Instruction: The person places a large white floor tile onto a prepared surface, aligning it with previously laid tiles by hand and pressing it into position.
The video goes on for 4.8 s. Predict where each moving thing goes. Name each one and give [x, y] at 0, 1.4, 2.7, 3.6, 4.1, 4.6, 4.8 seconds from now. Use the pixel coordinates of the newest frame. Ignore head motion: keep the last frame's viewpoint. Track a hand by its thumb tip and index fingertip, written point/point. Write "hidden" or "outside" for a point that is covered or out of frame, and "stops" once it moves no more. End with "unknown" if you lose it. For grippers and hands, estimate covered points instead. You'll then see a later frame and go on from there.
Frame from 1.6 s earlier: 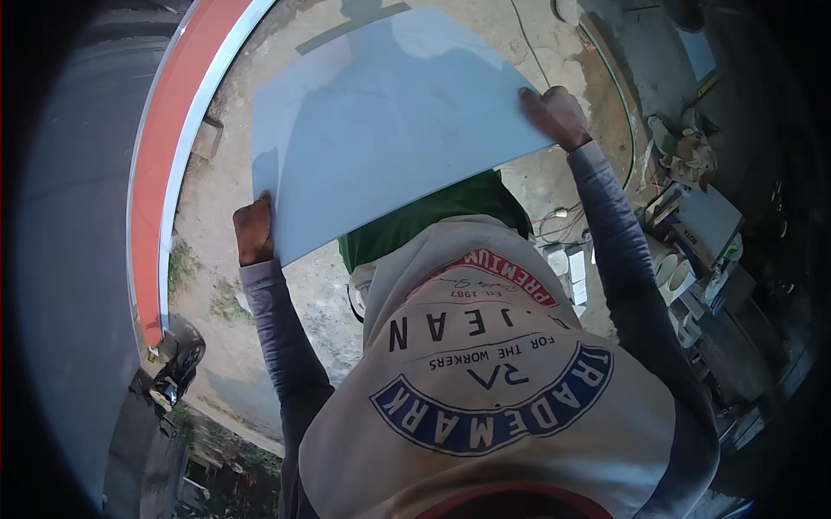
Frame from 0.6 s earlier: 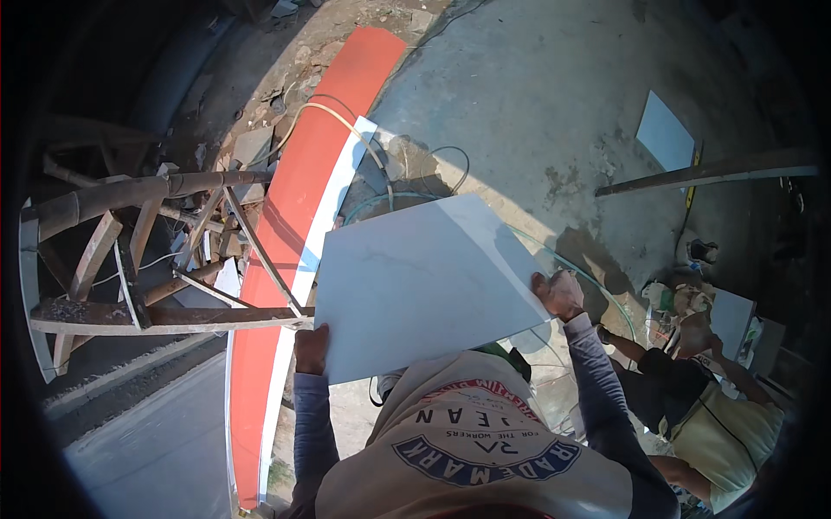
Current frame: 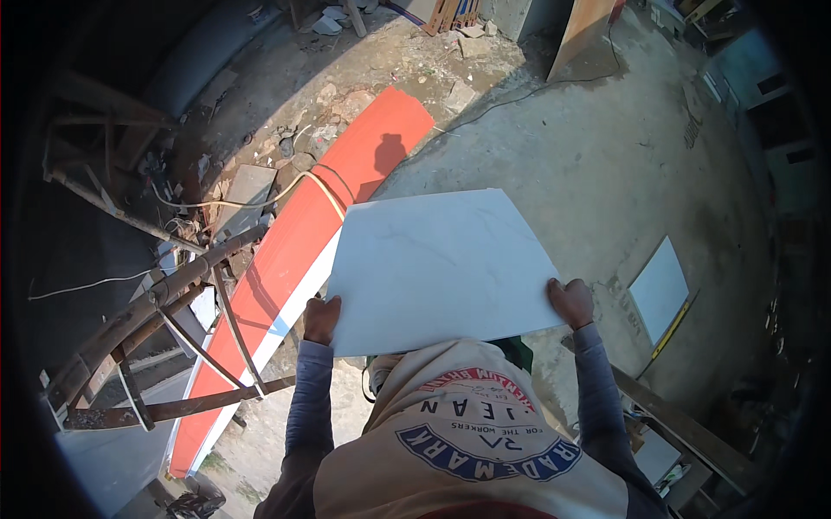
large white marble-patterned floor tile: [435, 265] [285, 50] [192, 17] outside outside outside outside
left hand: [335, 297]/[333, 304] [272, 109]/[272, 114] [165, 55]/[163, 60] [161, 31]/[160, 32] [170, 11]/[168, 14] outside outside
right hand: [556, 279]/[569, 298] [315, 5]/[328, 1] outside outside outside outside outside

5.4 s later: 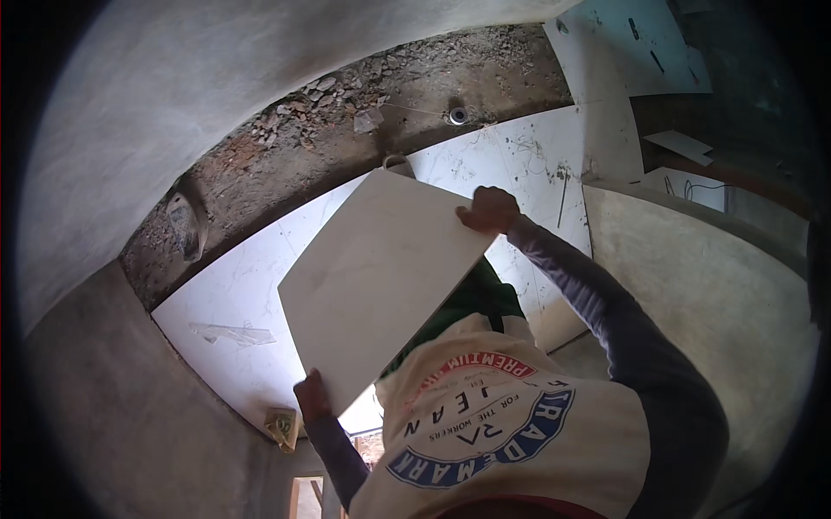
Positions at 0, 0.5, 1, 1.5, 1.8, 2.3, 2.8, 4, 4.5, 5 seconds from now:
large white marble-patterned floor tile: [377, 270] [333, 204] [317, 201] [310, 179] [309, 162] [330, 169] [347, 169] [231, 330] [170, 360] [145, 369]
left hand: [320, 371]/[322, 383] [297, 298]/[304, 307] [299, 281]/[303, 289] [299, 240]/[308, 252] [308, 212]/[319, 221] [335, 209]/[337, 212] [290, 227]/[288, 227] [236, 396]/[246, 399] [198, 417]/[207, 418] [184, 426]/[185, 428]
right hand: [460, 211]/[483, 208] [393, 138]/[416, 131] [365, 126]/[383, 116] [369, 113]/[390, 103] [345, 166]/[348, 165] [384, 165]/[386, 154] [429, 134]/[438, 134] [249, 251]/[264, 238] [161, 314]/[170, 303] [124, 337]/[126, 323]

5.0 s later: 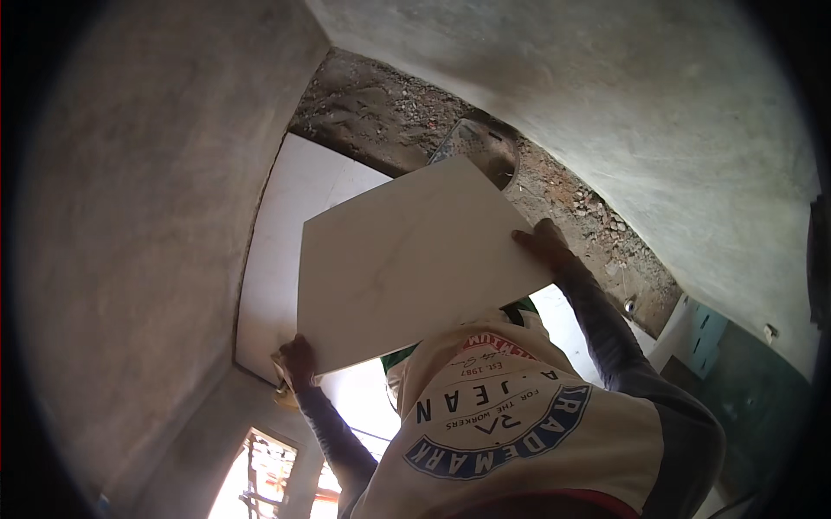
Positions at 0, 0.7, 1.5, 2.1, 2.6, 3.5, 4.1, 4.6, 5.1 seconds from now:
large white marble-patterned floor tile: [412, 258] [357, 195] [414, 211] [407, 186] [416, 147] [421, 138] [414, 147] [420, 138] [420, 137]
left hand: [301, 344]/[300, 347] [234, 233]/[233, 246] [306, 197]/[299, 209] [315, 169]/[306, 185] [344, 139]/[341, 152] [355, 139]/[351, 137] [359, 133]/[356, 143] [355, 138]/[350, 147] [352, 139]/[342, 146]
right hand: [518, 233]/[541, 233] [459, 201]/[479, 213] [510, 267]/[512, 285] [467, 238]/[466, 259] [461, 192]/[458, 206] [467, 179]/[463, 190] stops

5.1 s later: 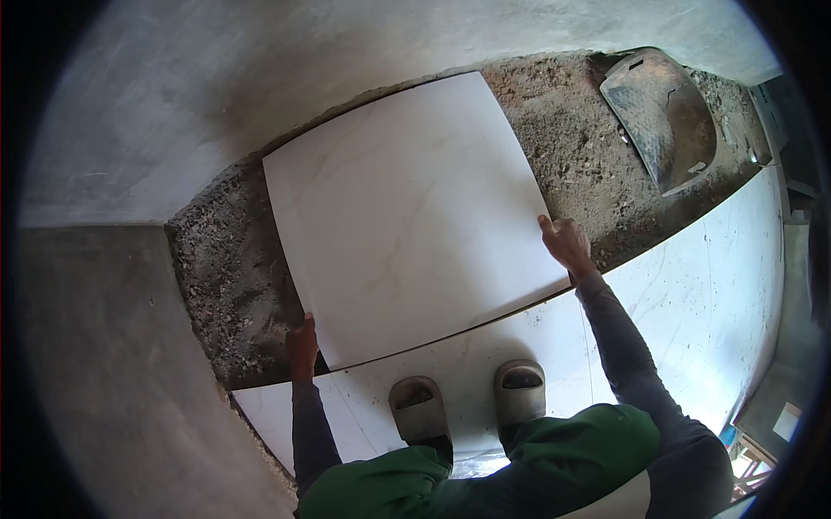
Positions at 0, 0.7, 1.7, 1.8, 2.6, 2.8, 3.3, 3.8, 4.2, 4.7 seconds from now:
large white marble-patterned floor tile: [405, 214] [422, 240] [414, 258] [414, 258] [411, 262] [416, 263] [414, 262] [418, 252] [424, 244] [421, 263]
left hand: [314, 319]/[312, 340] [294, 286]/[296, 301] [301, 287]/[305, 290] [300, 286]/[308, 292] [287, 288]/[308, 286] [295, 287]/[316, 293] [302, 305]/[304, 289] [292, 287]/[300, 297] [291, 286]/[303, 293] [302, 307]/[296, 286]
right hand: [546, 215]/[556, 235] [542, 214]/[563, 237] [549, 214]/[563, 231] [548, 214]/[561, 230] [553, 205]/[572, 221] [555, 205]/[568, 223] [554, 209]/[563, 225] [544, 217]/[566, 237] [544, 217]/[556, 237] [552, 216]/[559, 227]

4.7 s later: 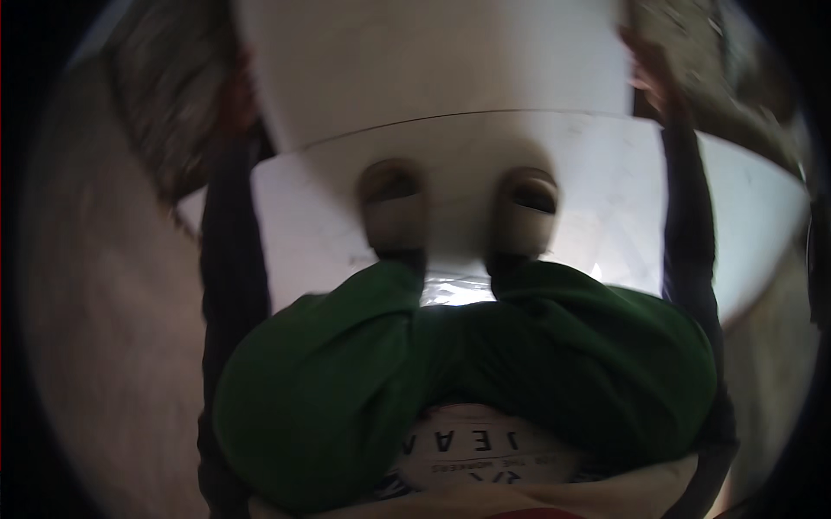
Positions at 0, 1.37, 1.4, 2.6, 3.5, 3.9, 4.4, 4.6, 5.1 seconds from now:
large white marble-patterned floor tile: [435, 19] [448, 16] [448, 17] [425, 0] outside outside outside [450, 1] [438, 5]
left hand: [259, 76]/[255, 54] [235, 44]/[268, 38] [236, 44]/[269, 38] [244, 53]/[250, 64] [248, 60]/[248, 79] [249, 60]/[257, 75] [254, 51]/[275, 52] [258, 61]/[279, 62] [250, 78]/[271, 63]
right hand: [624, 33]/[623, 50] [628, 26]/[630, 49] [628, 27]/[630, 50] [615, 33]/[617, 56] [617, 43]/[629, 73] [615, 43]/[628, 73] [622, 41]/[626, 60] [624, 42]/[627, 59] [629, 49]/[629, 51]

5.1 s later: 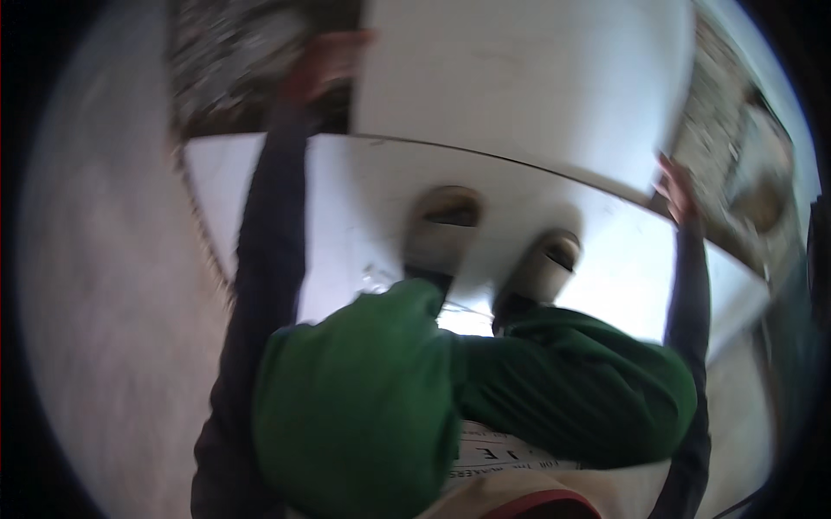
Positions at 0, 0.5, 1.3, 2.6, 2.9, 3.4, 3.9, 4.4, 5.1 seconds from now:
large white marble-patterned floor tile: [532, 58] [500, 42] [529, 36] [539, 69] [540, 64] [540, 64] [543, 62] [547, 41] [549, 25]
left hand: [350, 41]/[366, 36] [332, 55]/[351, 31] [326, 71]/[309, 76] [543, 177]/[555, 136] [447, 121]/[457, 88] [277, 90]/[276, 93] [372, 84]/[370, 84] [368, 26]/[368, 17] outside
right hand: [665, 157]/[660, 155] [677, 158]/[669, 164] [649, 169]/[643, 181] [655, 195]/[675, 176] [670, 166]/[687, 140] [668, 94]/[670, 91] [693, 140]/[694, 141] [718, 191]/[719, 196] [677, 112]/[674, 128]

